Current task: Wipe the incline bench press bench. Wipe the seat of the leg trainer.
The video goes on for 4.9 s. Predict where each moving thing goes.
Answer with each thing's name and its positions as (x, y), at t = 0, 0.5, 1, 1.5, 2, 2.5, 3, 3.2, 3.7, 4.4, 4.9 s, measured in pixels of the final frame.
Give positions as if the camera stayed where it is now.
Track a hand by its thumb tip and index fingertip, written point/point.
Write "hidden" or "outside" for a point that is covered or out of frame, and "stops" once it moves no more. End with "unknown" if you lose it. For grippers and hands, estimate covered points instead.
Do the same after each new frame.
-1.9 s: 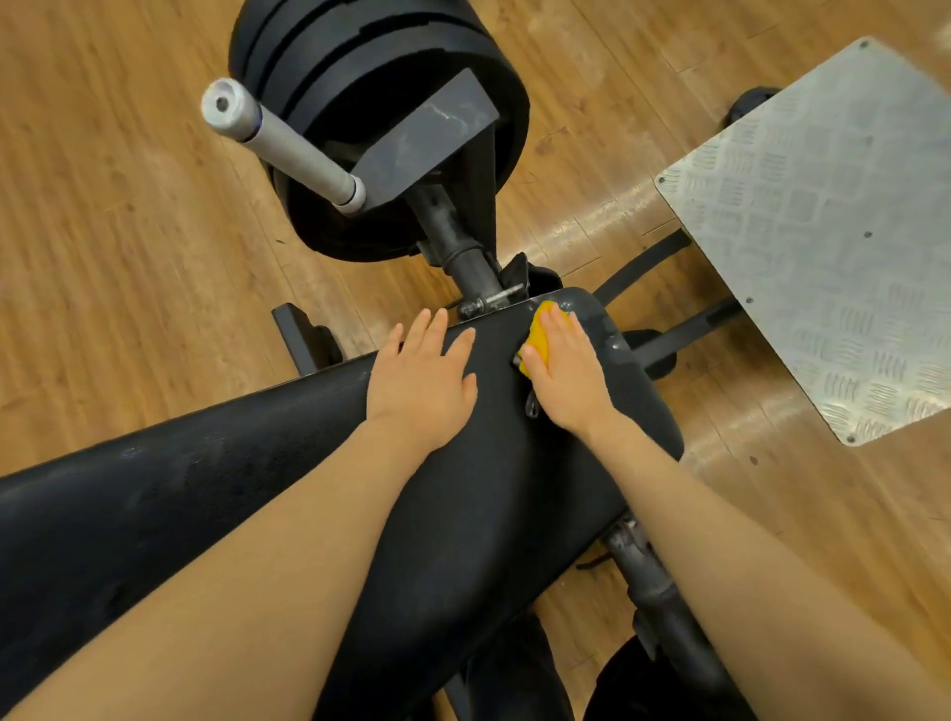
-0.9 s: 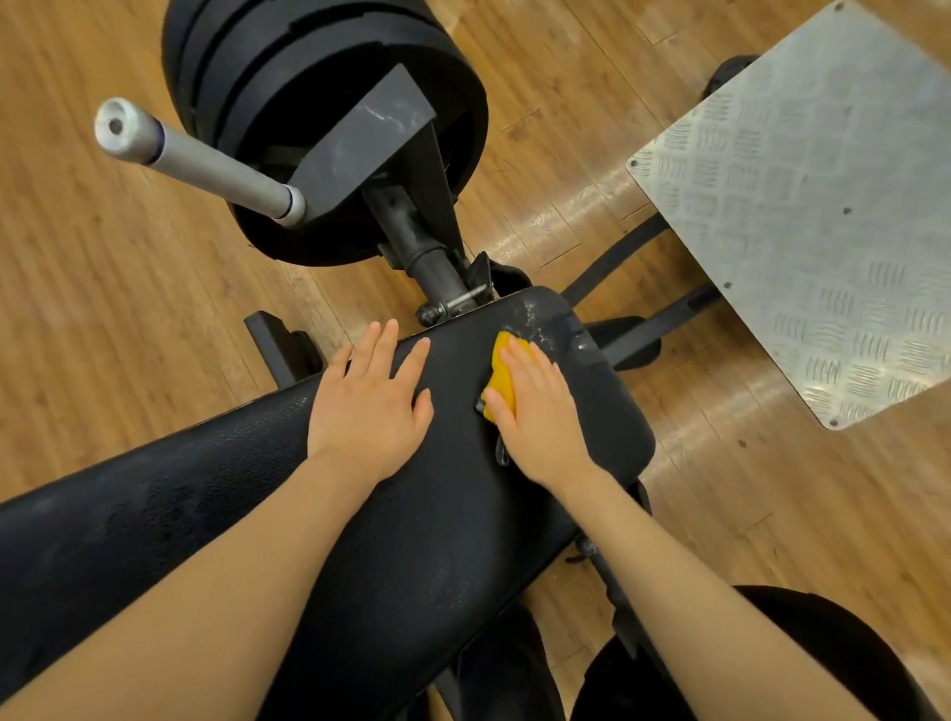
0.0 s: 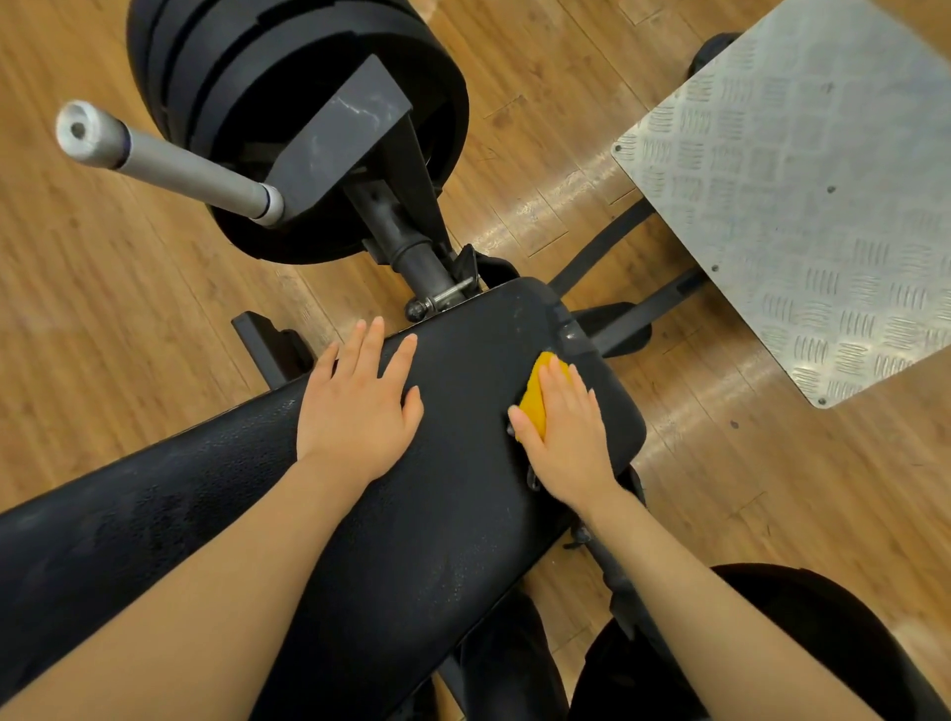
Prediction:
yellow cleaning cloth: (539, 392) (572, 390) (565, 324) (506, 292) (502, 373) (478, 321) (420, 440) (361, 581) outside outside outside
left hand: (416, 381)/(408, 325) (417, 380)/(409, 323) (417, 380)/(408, 323) (417, 380)/(409, 324) (418, 381)/(409, 323) (399, 387)/(386, 332) (162, 480)/(140, 408) outside outside outside outside
right hand: (512, 403)/(542, 360) (544, 398)/(580, 362) (550, 320)/(571, 327) (485, 292)/(510, 268) (478, 381)/(504, 335) (455, 333)/(475, 296) (383, 448)/(422, 411) (311, 609)/(367, 528) outside outside outside

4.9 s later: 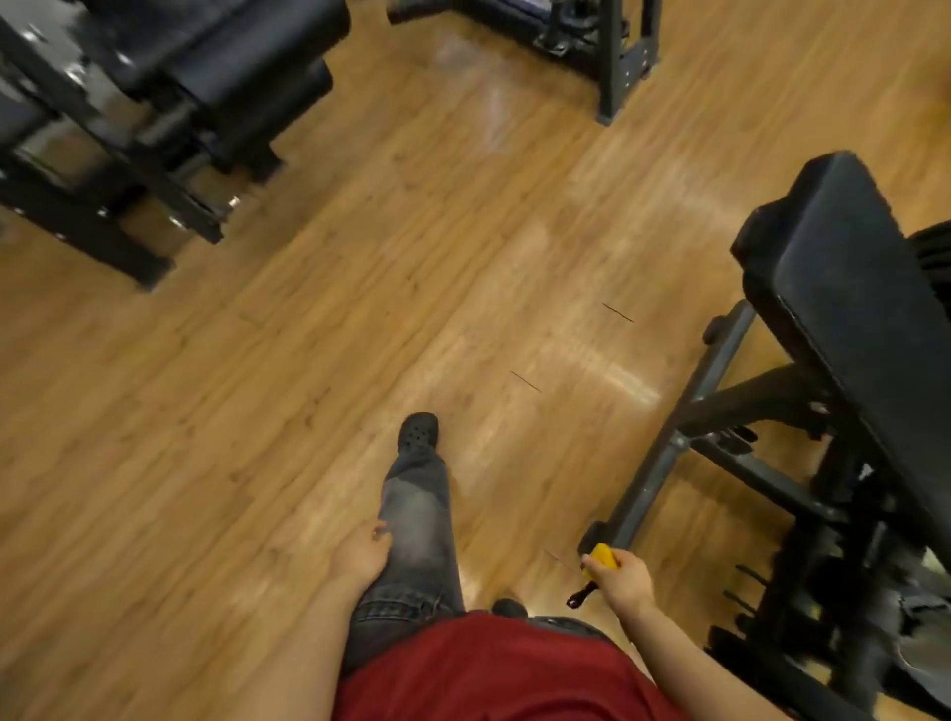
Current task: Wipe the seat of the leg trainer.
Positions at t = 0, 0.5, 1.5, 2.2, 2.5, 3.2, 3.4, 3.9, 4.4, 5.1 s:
yellow cleaning cloth: (603, 557) (509, 254) outside outside outside outside outside (142, 25) (133, 27) (149, 51)
left hand: (380, 542)/(384, 544) (324, 287)/(325, 291) outside outside outside outside outside (188, 10)/(187, 32) (133, 15)/(124, 32) (143, 43)/(139, 61)
right hand: (582, 561)/(590, 576) (488, 252)/(509, 260) outside outside outside outside outside (161, 21)/(128, 33) (120, 28)/(101, 39) (139, 39)/(122, 53)

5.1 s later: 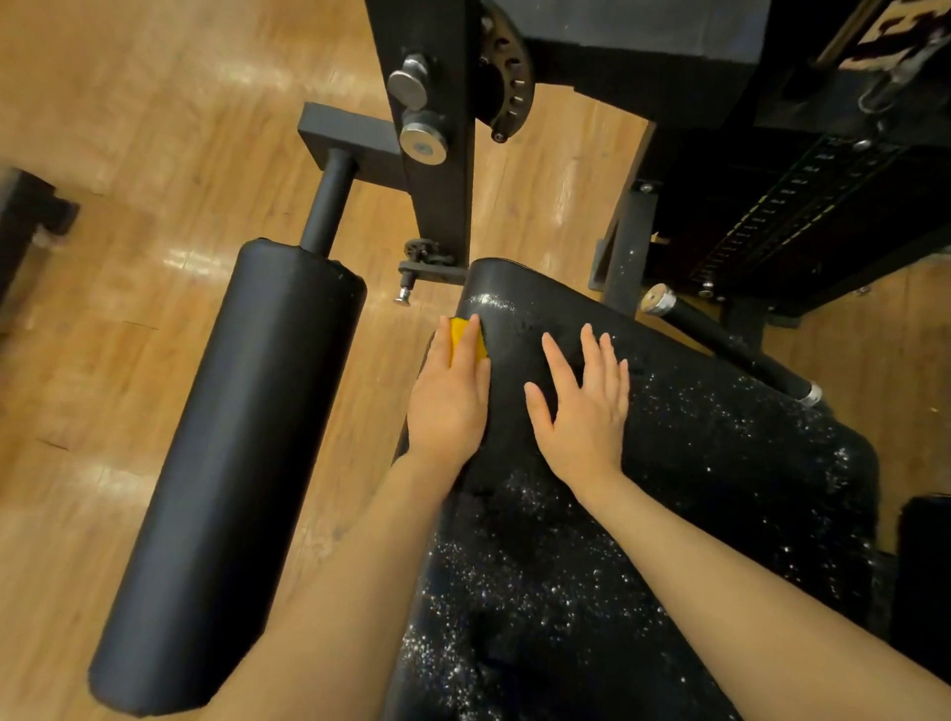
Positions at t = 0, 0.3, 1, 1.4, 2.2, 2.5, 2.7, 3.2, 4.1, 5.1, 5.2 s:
yellow cleaning cloth: (467, 343) (446, 438) (474, 386) (509, 287) (510, 369) (551, 312) (565, 300) (588, 336) (590, 335) (554, 453) (588, 392)
left hand: (487, 355)/(472, 314) (463, 460)/(449, 411) (484, 426)/(489, 375) (519, 321)/(526, 272) (512, 404)/(526, 362) (558, 342)/(570, 306) (569, 331)/(583, 294) (587, 367)/(607, 336) (593, 366)/(610, 324) (557, 487)/(575, 443) (593, 424)/(609, 383)
right hand: (534, 381)/(552, 337) (536, 381)/(553, 336) (536, 382)/(555, 335) (536, 381)/(555, 334) (621, 425)/(657, 389) (622, 428)/(657, 395) (621, 428)/(659, 395) (624, 428)/(660, 395) (624, 428)/(659, 393) (628, 429)/(660, 393) (632, 431)/(662, 395)

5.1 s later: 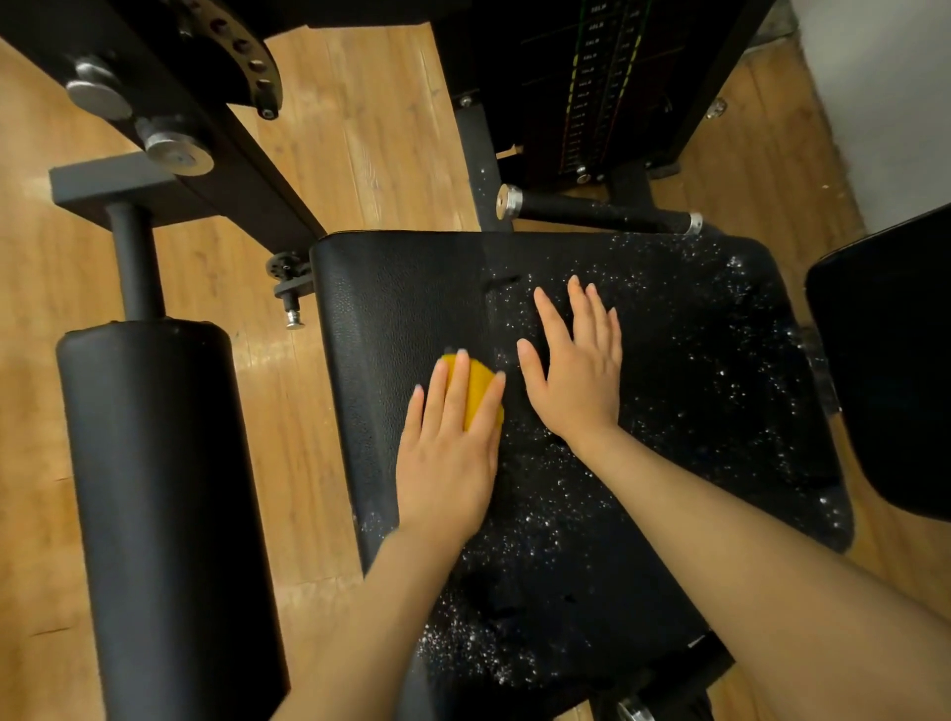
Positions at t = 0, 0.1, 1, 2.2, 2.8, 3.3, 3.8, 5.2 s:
yellow cleaning cloth: (471, 395) (477, 322) (429, 321) (384, 472) (395, 580) (388, 577) (369, 526) (375, 479)
left hand: (488, 425)/(488, 376) (495, 349)/(493, 304) (450, 337)/(441, 293) (410, 477)/(383, 430) (408, 577)/(361, 537) (404, 577)/(362, 533) (373, 517)/(336, 476) (411, 490)/(384, 448)
right hand: (529, 338)/(546, 290) (535, 338)/(548, 290) (535, 339)/(546, 292) (518, 465)/(526, 412) stops

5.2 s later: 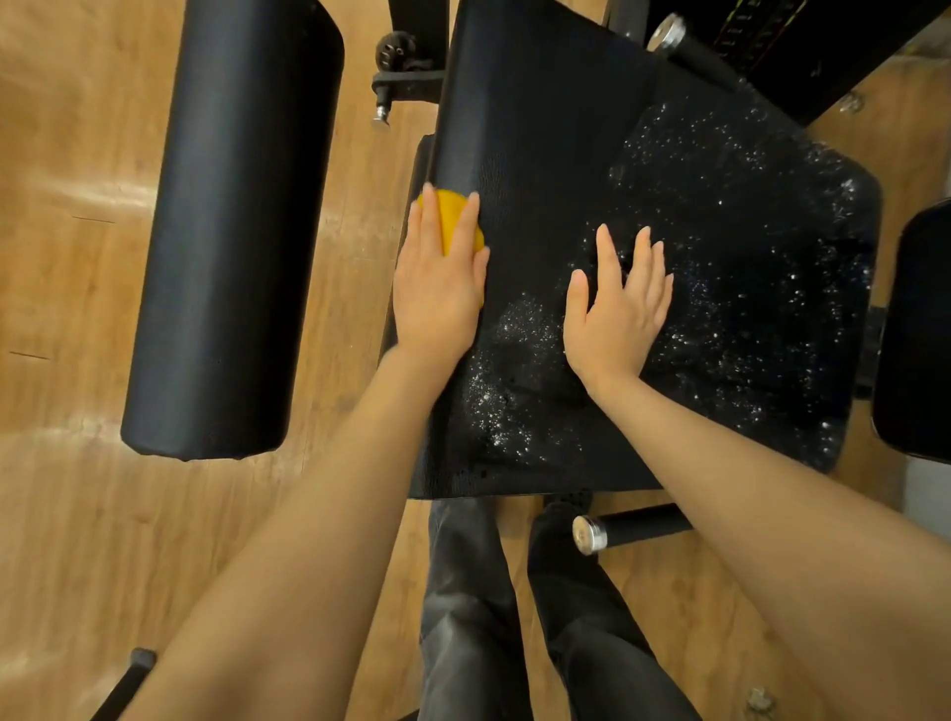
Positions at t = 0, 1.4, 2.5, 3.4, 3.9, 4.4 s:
yellow cleaning cloth: (449, 230) (524, 262) (501, 428) (501, 355) (545, 362) (533, 428)
left hand: (479, 251)/(465, 209) (529, 303)/(542, 258) (521, 461)/(515, 404) (448, 377)/(444, 329) (454, 380)/(444, 332) (455, 380)/(444, 332)
right hand: (585, 274)/(608, 232) (584, 273)/(609, 233) (586, 272)/(608, 233) (488, 374)/(502, 317) (513, 377)/(545, 328) (499, 449)/(532, 401)

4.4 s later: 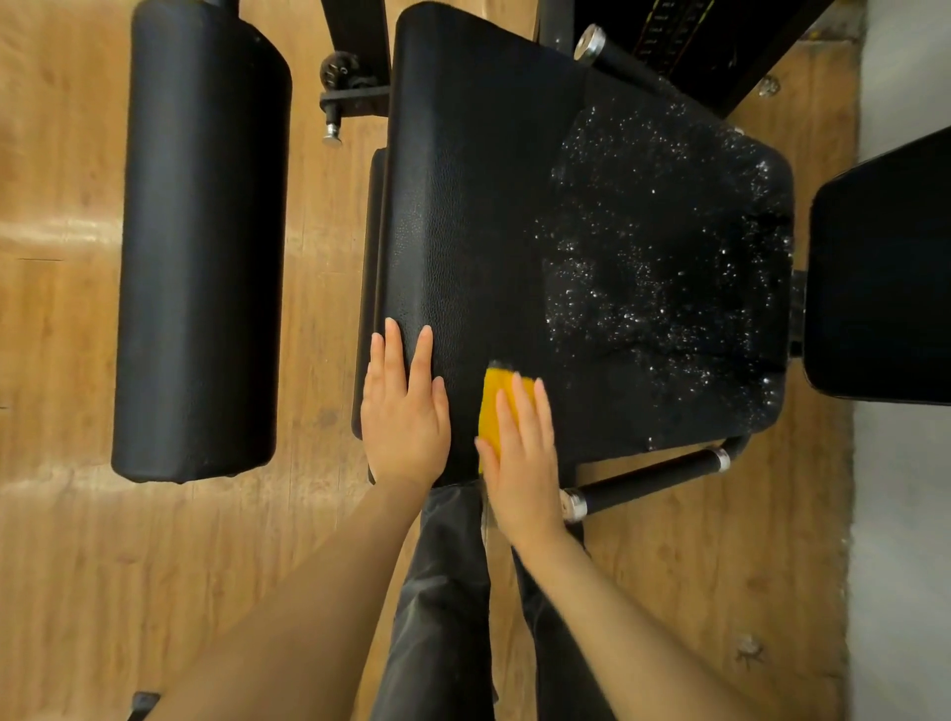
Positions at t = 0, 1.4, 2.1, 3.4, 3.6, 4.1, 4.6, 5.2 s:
yellow cleaning cloth: (508, 413) (535, 428) (547, 423) (525, 392) (527, 296) (527, 378) (550, 261) (589, 240)
left hand: (432, 377)/(417, 334) (432, 379)/(417, 334) (432, 380)/(417, 333) (433, 377)/(417, 333) (432, 377)/(418, 334) (432, 379)/(420, 336) (484, 207)/(477, 163) (489, 213)/(478, 164)
right hand: (480, 437)/(505, 389) (508, 431)/(556, 405) (520, 429)/(566, 398) (500, 407)/(529, 365) (505, 306)/(532, 264) (503, 389)/(532, 349) (527, 273)/(562, 234) (563, 249)/(605, 218)

